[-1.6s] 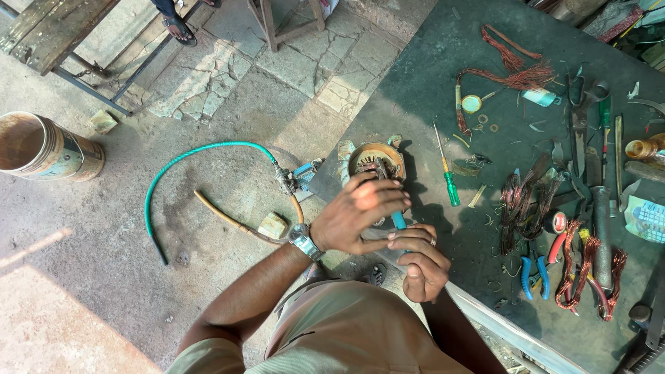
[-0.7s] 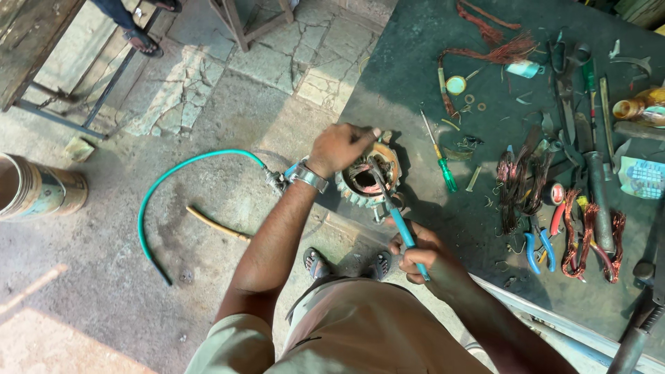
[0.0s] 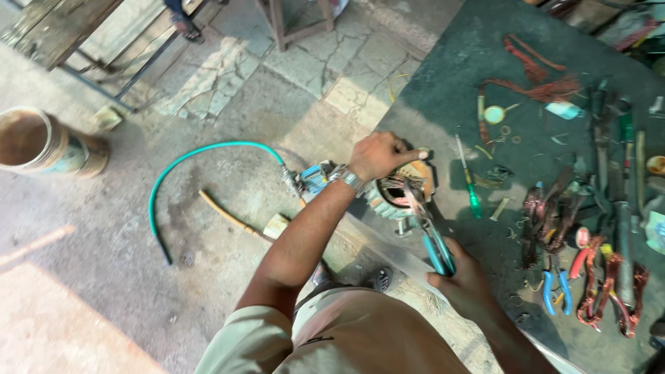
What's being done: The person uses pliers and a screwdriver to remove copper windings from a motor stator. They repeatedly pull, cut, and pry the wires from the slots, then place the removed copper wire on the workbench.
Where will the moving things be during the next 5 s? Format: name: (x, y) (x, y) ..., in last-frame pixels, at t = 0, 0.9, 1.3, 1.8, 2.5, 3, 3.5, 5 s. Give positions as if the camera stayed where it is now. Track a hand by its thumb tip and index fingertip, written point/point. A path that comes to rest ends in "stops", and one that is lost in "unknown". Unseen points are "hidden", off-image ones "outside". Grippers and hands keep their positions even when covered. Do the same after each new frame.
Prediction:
round metal motor stator with copper windings: (400, 189) (403, 185) (403, 187) (406, 188) (403, 190) (397, 196) (396, 193) (387, 199)
large teal-handled pliers: (427, 229) (425, 228) (425, 230) (432, 221) (423, 228) (425, 227) (421, 233) (408, 235)
left hand: (426, 157)/(404, 163) (425, 157)/(402, 158) (427, 160)/(400, 164) (420, 147)/(401, 163) (423, 157)/(401, 164) (406, 149)/(389, 166) (421, 164)/(395, 164) (411, 178)/(390, 175)
right hand: (427, 273)/(431, 242) (431, 281)/(420, 254) (425, 281)/(415, 250) (424, 245)/(417, 228) (410, 262)/(418, 231) (419, 242)/(402, 234) (416, 266)/(425, 242) (404, 258)/(418, 238)

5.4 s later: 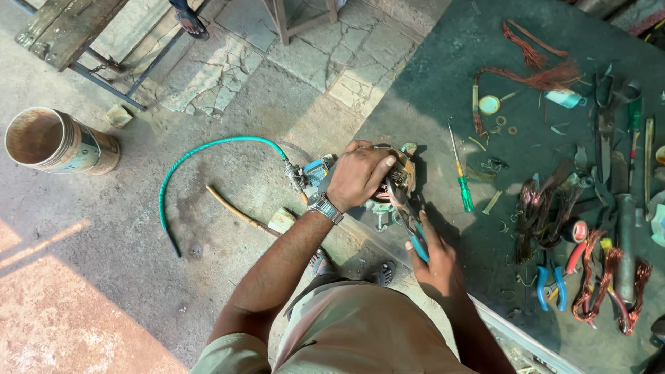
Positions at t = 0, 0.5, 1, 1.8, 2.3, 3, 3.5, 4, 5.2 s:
round metal motor stator with copper windings: (387, 182) (391, 179) (394, 178) (398, 175) (407, 171) (407, 171) (407, 171) (407, 171) (391, 180)
large teal-handled pliers: (409, 222) (405, 217) (468, 218) (460, 225) (456, 235) (439, 236) (448, 230) (462, 219) (450, 219)
left hand: (390, 159)/(392, 157) (376, 162)/(383, 160) (411, 198)/(389, 172) (390, 153)/(379, 149) (409, 215)/(388, 189) (416, 242)/(426, 277) (401, 239)/(387, 269) (425, 254)/(406, 265) (382, 177)/(383, 175)
right hand: (410, 245)/(423, 212) (407, 243)/(413, 247) (449, 233)/(448, 219) (436, 243)/(431, 225) (434, 259)/(427, 242) (438, 263)/(420, 235) (473, 269)/(447, 242) (462, 233)/(457, 216) (396, 184)/(392, 177)

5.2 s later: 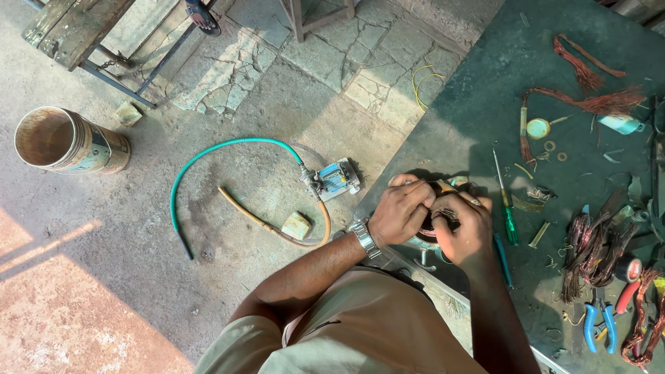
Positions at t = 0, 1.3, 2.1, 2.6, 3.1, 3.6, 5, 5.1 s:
round metal motor stator with copper windings: (436, 216) (428, 212) stops
left hand: (422, 207)/(423, 205) (416, 204)/(422, 202) (285, 76)/(225, 35) (419, 231)/(428, 166) (427, 213)/(435, 179) stops
right hand: (437, 216)/(433, 208) (456, 209)/(466, 211) (450, 206)/(460, 210) stops

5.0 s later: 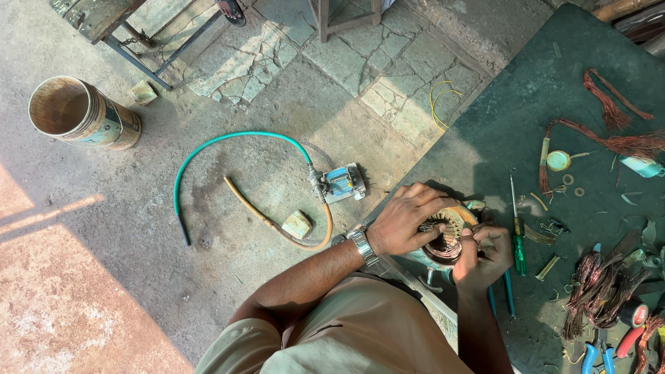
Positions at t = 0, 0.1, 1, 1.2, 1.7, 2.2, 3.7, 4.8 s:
round metal motor stator with copper windings: (443, 235) (443, 234) (467, 227) (476, 226) (466, 223) (468, 220) (471, 230) (468, 229)
green-handled screwdriver: (517, 229) (517, 229) (517, 229) (528, 224) (549, 220) (608, 251) (593, 277) (571, 265)
left hand: (442, 230)/(456, 203) (442, 229)/(456, 203) (474, 250)/(450, 192) (489, 256)/(461, 190) (470, 245)/(460, 182) (469, 230)/(455, 189) (471, 248)/(471, 191) (471, 245)/(468, 187)
right hand: (467, 230)/(477, 236) (466, 230)/(476, 236) (540, 217)/(545, 211) (537, 258)/(547, 251) (567, 251)/(576, 238) (662, 266)/(654, 243) (636, 306)/(640, 271) (615, 270)/(591, 268)

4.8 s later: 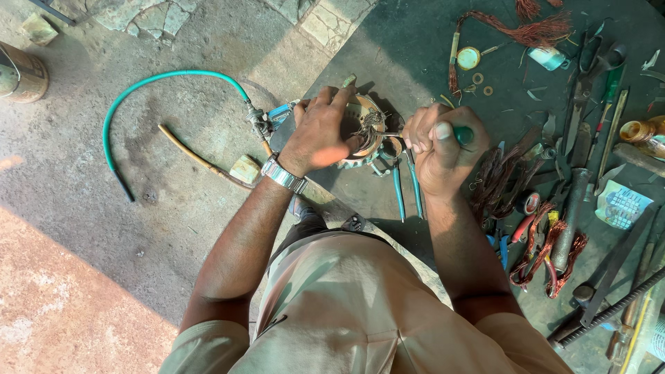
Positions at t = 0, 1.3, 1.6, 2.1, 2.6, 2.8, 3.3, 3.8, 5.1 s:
green-handled screwdriver: (418, 136) (436, 128) (438, 145) (422, 165) (400, 183) (408, 181) (414, 176) (459, 178) (419, 161)
left hand: (357, 146)/(349, 84) (353, 153)/(354, 88) (363, 162)/(351, 89) (362, 154)/(351, 86) (358, 144)/(343, 93) (362, 147)/(348, 92) (356, 145)/(347, 124) (362, 127)/(356, 137) (353, 135)/(354, 132)
right hand: (443, 127)/(436, 136) (489, 103)/(473, 126) (504, 138)/(483, 147) (458, 171)/(447, 176) (421, 210)/(405, 205) (441, 202)/(419, 202) (447, 185)/(427, 191) (504, 196)/(482, 184) (409, 192)/(421, 178)

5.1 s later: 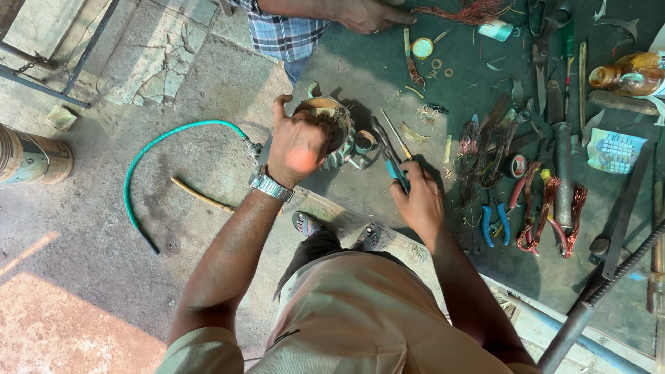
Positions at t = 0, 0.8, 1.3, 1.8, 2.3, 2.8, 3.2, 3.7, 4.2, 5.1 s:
round metal motor stator with copper windings: (323, 131) (323, 132) (310, 129) (305, 128) (301, 127) (302, 126) (313, 136) (315, 141) (307, 138) (303, 137)
large teal-handled pliers: (392, 159) (392, 189) (356, 149) (339, 142) (344, 164) (351, 174) (367, 196) (361, 210) (354, 195) (341, 189)
left hand: (324, 141)/(324, 138) (316, 154)/(318, 125) (310, 147)/(308, 123) (303, 149)/(303, 123) (300, 146)/(298, 128) (315, 168)/(298, 115) (321, 169)/(307, 130) (324, 171)/(306, 141) (316, 170)/(305, 139) (309, 176)/(295, 131)
right hand: (394, 183)/(403, 168) (398, 215)/(397, 185) (364, 152)/(352, 134) (336, 125)/(325, 115) (357, 167)/(335, 156) (336, 208)/(354, 190) (368, 238)/(373, 224) (356, 236)/(373, 238) (361, 220)/(370, 212) (321, 207)/(321, 194)

